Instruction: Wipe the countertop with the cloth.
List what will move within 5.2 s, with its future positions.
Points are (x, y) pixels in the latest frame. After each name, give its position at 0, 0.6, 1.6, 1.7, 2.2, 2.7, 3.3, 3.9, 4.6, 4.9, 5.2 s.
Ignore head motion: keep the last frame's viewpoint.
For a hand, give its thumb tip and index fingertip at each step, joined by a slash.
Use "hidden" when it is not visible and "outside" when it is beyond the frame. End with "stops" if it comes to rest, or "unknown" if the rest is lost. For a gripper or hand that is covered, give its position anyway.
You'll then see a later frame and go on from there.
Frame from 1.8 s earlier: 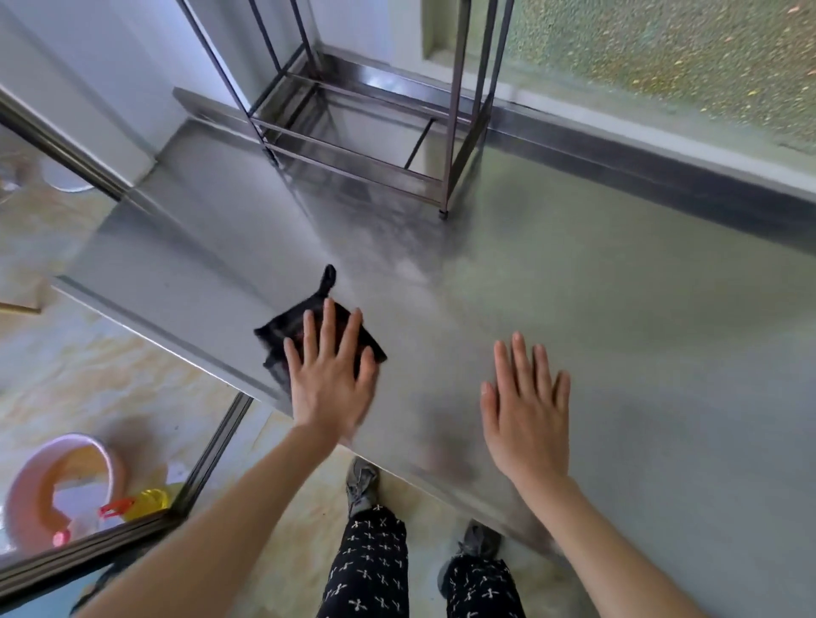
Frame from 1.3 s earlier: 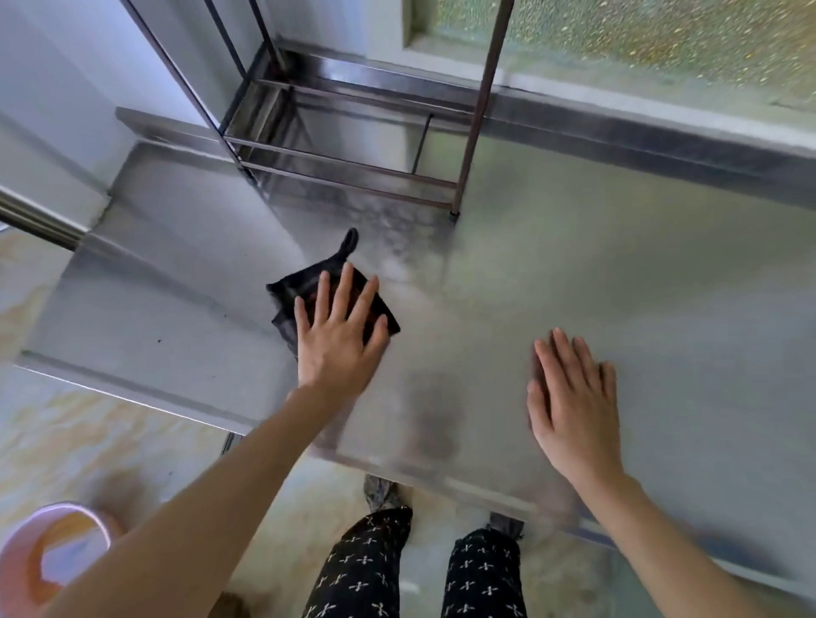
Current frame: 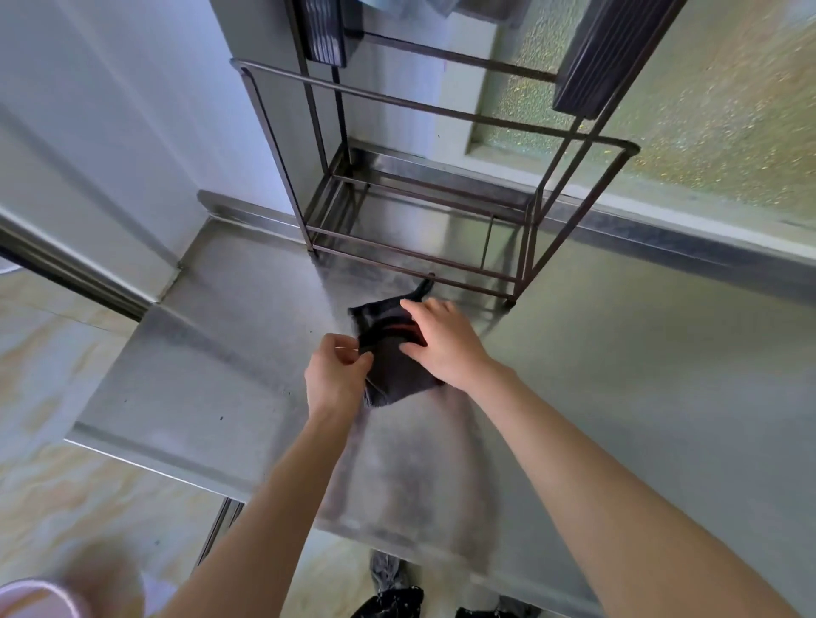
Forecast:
dark gray cleaning cloth: (396, 349) (412, 391) (375, 329) (388, 385) (408, 401) (477, 355) (416, 369) (396, 468) (385, 506) (290, 458) (253, 460)
left hand: (365, 352)/(356, 345) (353, 426)/(358, 410) (322, 341)/(318, 341) (343, 414)/(339, 415) (335, 382)/(322, 362) (260, 439)/(255, 413) (179, 384)/(193, 355) (171, 386)/(191, 354) (171, 386)/(190, 352) (127, 417)/(117, 365) (122, 457)/(103, 395)
right hand: (403, 340)/(404, 299) (481, 428)/(451, 414) (410, 316)/(417, 320) (417, 392)/(428, 397) (427, 389)/(433, 367) (444, 358)/(456, 329) (378, 357)/(412, 331) (356, 451)/(399, 424) (354, 471)/(404, 461) (241, 463)/(289, 427) (207, 447)/(263, 424)

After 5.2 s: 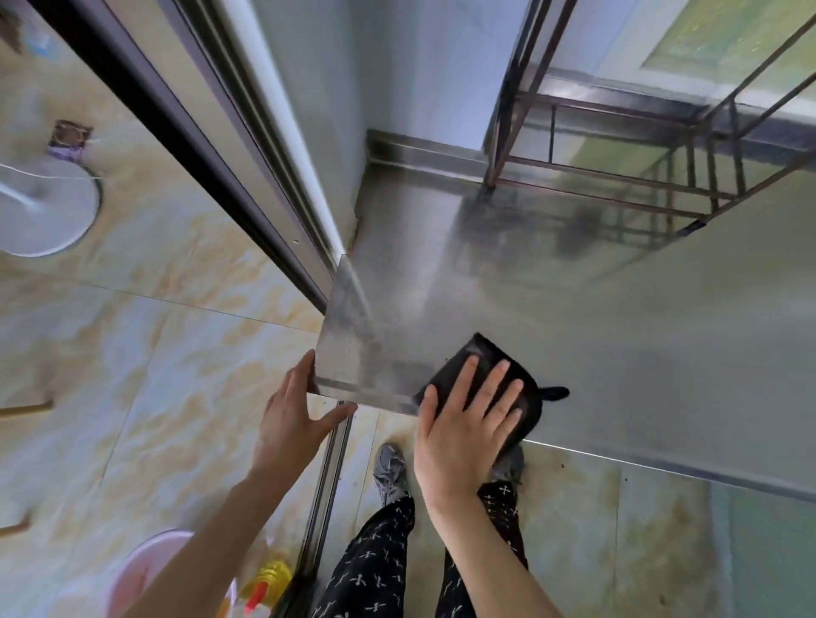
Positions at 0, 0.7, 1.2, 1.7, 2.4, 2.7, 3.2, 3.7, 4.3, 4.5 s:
dark gray cleaning cloth: (482, 396) (442, 348) (453, 341) (442, 285) (428, 244) (411, 231) (347, 349) (366, 350) (476, 296) (497, 243)
left hand: (357, 405)/(315, 350) (346, 402)/(311, 352) (492, 370)/(476, 337) (487, 299)/(466, 271) (473, 256)/(450, 228) (453, 232)/(422, 205) (383, 321)/(334, 311) (420, 330)/(365, 314) (523, 302)/(483, 269) (544, 250)/(513, 214)
right hand: (435, 388)/(476, 364) (400, 365)/(414, 323) (520, 288)/(518, 267) (504, 290)/(498, 256) (516, 276)/(498, 250) (516, 279)/(499, 251) (516, 282)/(499, 251) (594, 252)/(579, 227) (717, 350)/(703, 325) (710, 349)/(707, 321)

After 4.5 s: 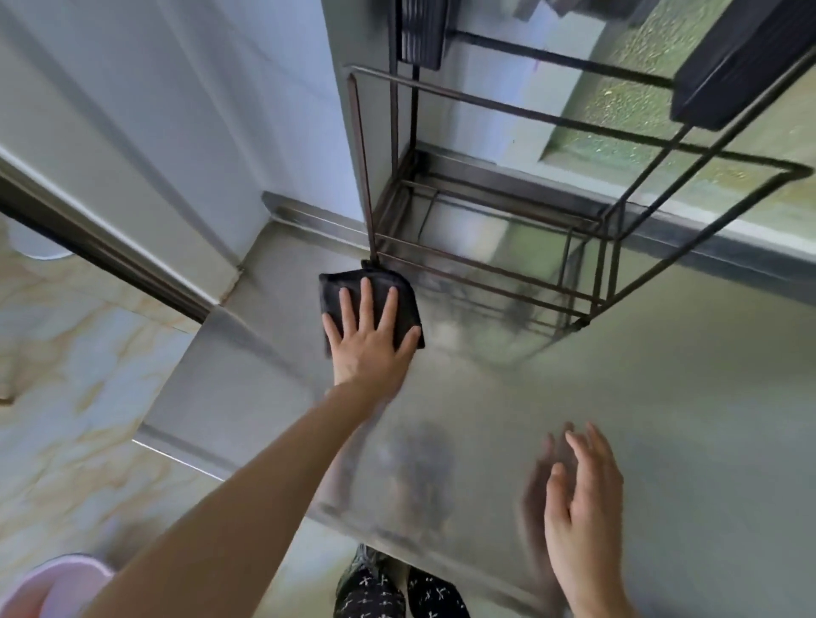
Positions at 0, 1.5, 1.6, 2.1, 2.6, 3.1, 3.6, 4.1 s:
dark gray cleaning cloth: (370, 313) (518, 510) (557, 530) outside outside hidden hidden hidden
left hand: (415, 326)/(393, 286) (582, 577)/(544, 495) (626, 610)/(585, 520) outside outside unknown
right hand: (559, 464)/(567, 430) outside outside outside outside unknown

